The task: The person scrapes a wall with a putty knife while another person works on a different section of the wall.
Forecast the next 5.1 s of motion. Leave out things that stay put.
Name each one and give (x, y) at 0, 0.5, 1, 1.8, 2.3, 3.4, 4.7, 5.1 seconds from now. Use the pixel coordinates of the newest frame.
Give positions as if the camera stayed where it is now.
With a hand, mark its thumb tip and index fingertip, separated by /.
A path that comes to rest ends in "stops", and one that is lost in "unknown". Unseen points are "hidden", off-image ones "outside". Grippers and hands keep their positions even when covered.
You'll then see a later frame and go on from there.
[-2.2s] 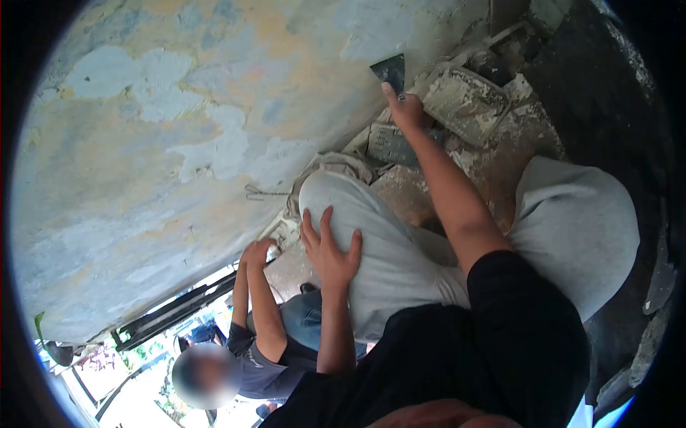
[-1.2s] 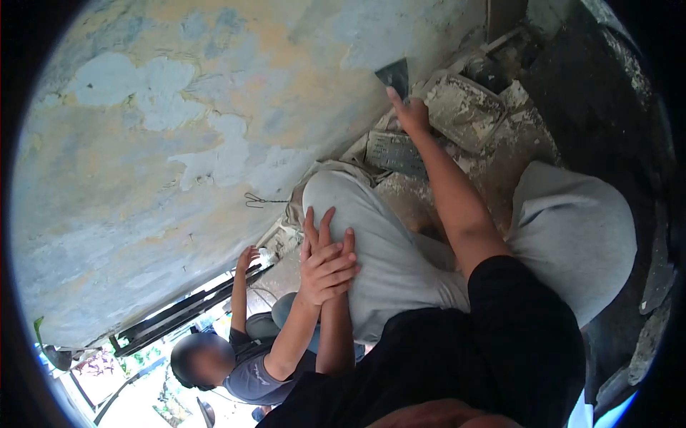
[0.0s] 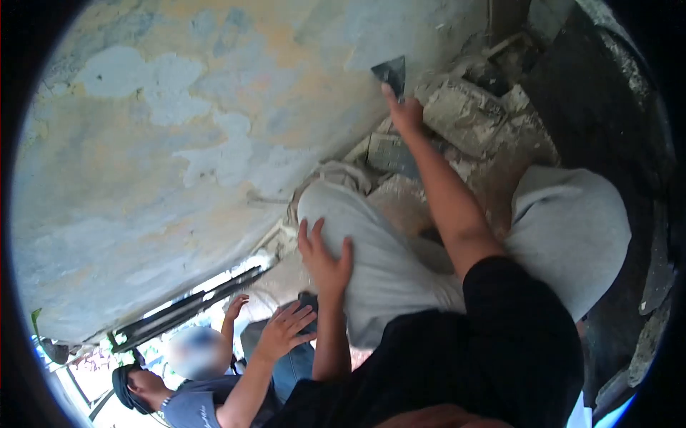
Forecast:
metal putty knife with wide blade: (396, 86) (399, 81) (404, 85) (399, 57) (409, 77) (409, 106) (398, 108) (399, 96)
left hand: (343, 241)/(322, 221) (352, 232)/(328, 210) (355, 231)/(329, 209) (357, 229)/(332, 206) (354, 228)/(328, 206) stops
right hand: (383, 96)/(396, 120) (382, 84)/(398, 104) (391, 84)/(403, 109) (381, 62)/(396, 88) (395, 77)/(408, 106) (400, 95)/(406, 116) (392, 98)/(396, 122) (396, 85)/(393, 109)

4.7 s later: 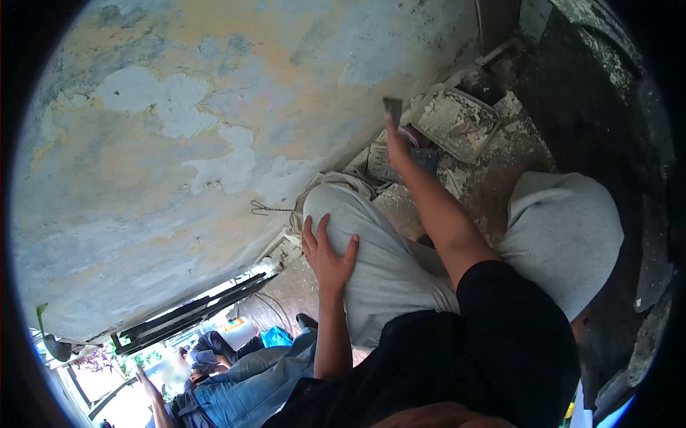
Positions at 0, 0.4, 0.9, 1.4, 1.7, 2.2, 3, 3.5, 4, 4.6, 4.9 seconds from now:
metal putty knife with wide blade: (394, 119) (395, 106) (399, 128) (414, 74) (411, 101) (437, 54) (397, 108) (411, 111) (404, 109) (402, 96) (396, 122)
right hand: (388, 109)/(393, 132) (392, 96)/(390, 119) (393, 119)/(392, 139) (410, 73)/(397, 95) (407, 96)/(393, 116) (431, 57)/(415, 71) (384, 121)/(386, 130) (393, 118)/(396, 126) (385, 122)/(388, 127) stops

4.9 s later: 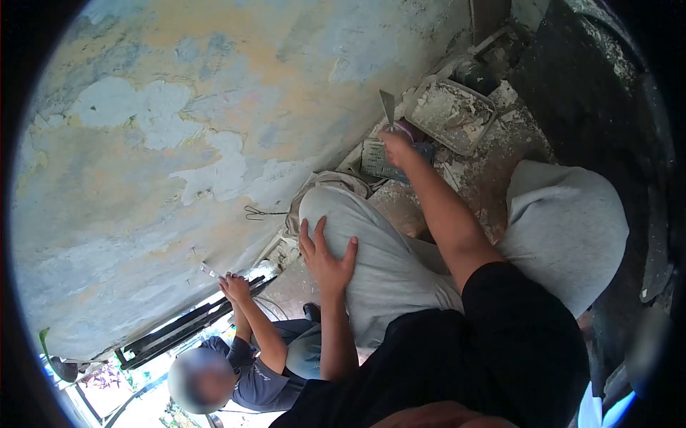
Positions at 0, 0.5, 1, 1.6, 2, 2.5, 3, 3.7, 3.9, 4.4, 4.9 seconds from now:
metal putty knife with wide blade: (390, 117) (401, 91) (392, 91) (385, 103) (396, 84) (392, 89) (410, 67) (416, 69) (383, 87) (391, 73) (392, 67)
left hand: (352, 237)/(322, 216) (354, 234)/(322, 214) (353, 239)/(324, 218) (354, 238)/(324, 216) (357, 239)/(326, 218) (356, 240)/(324, 218) (364, 224)/(335, 198) unknown
right hand: (380, 121)/(384, 124) (382, 116)/(384, 123) (373, 109)/(375, 112) (373, 117)/(377, 122) (369, 111)/(378, 115) (371, 108)/(379, 113) (395, 76)/(390, 87) (399, 83)/(393, 86) (379, 99)/(374, 99) (381, 87)/(376, 98) (383, 78)/(377, 85)

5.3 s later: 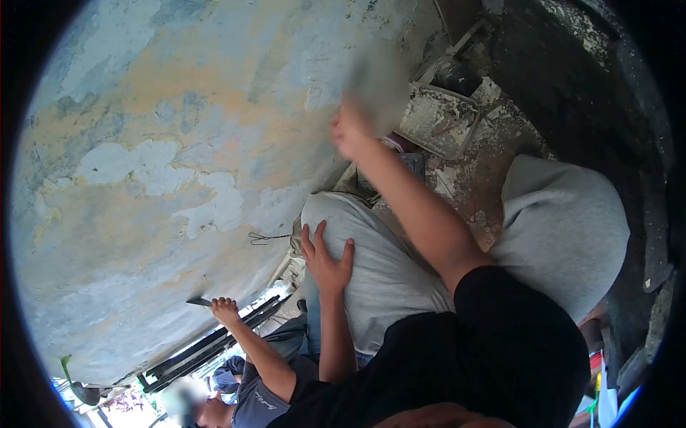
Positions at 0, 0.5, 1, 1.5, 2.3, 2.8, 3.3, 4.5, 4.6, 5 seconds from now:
metal putty knife with wide blade: (354, 86) (326, 109) (355, 106) (364, 99) (363, 107) (355, 109) (361, 104) (370, 108) stops
right hand: (344, 96)/(339, 105) (316, 117)/(313, 135) (348, 115)/(358, 120) (358, 109)/(366, 112) (356, 117)/(364, 123) (347, 118)/(356, 121) (362, 113)/(370, 123) (368, 111)/(385, 125) (370, 113)/(387, 128) (362, 109)/(377, 126)

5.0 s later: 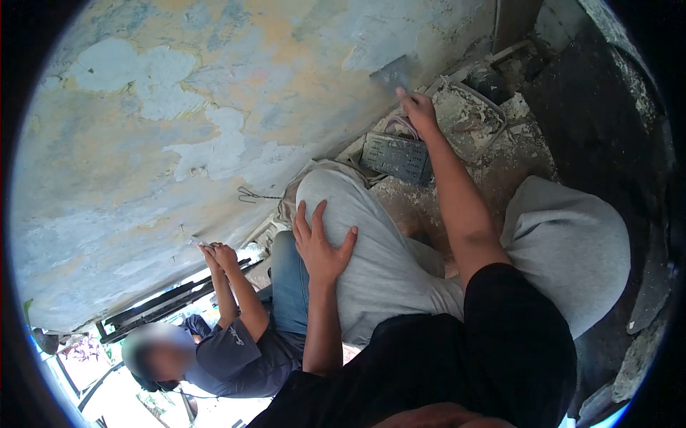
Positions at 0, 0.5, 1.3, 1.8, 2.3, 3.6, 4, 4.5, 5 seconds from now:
metal putty knife with wide blade: (400, 87) (396, 56) (406, 74) (399, 40) (403, 53) (420, 12) (416, 40) (428, 55) (429, 60)
right hand: (394, 85)/(403, 106) (393, 65)/(402, 88) (403, 77)/(411, 102) (395, 48)/(410, 72) (400, 58)/(408, 83) (414, 20)/(420, 49) (408, 44)/(417, 71) (424, 57)/(437, 87) (427, 68)/(443, 95)

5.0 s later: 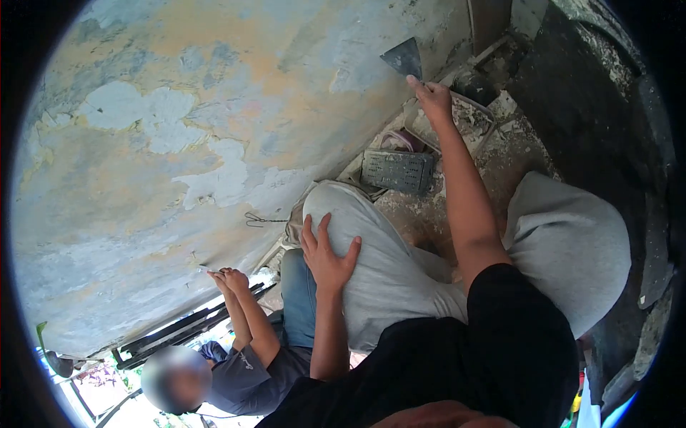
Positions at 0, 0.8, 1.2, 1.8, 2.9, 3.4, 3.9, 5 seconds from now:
metal putty knife with wide blade: (412, 73) (416, 76) (418, 75) (409, 67) (407, 60) (406, 59) (407, 57) (411, 31)
right hand: (410, 81)/(429, 104) (413, 79)/(432, 101) (417, 82)/(437, 102) (405, 74)/(429, 94) (397, 65)/(424, 87) (396, 64)/(421, 87) (398, 61)/(418, 85) (405, 33)/(414, 57)

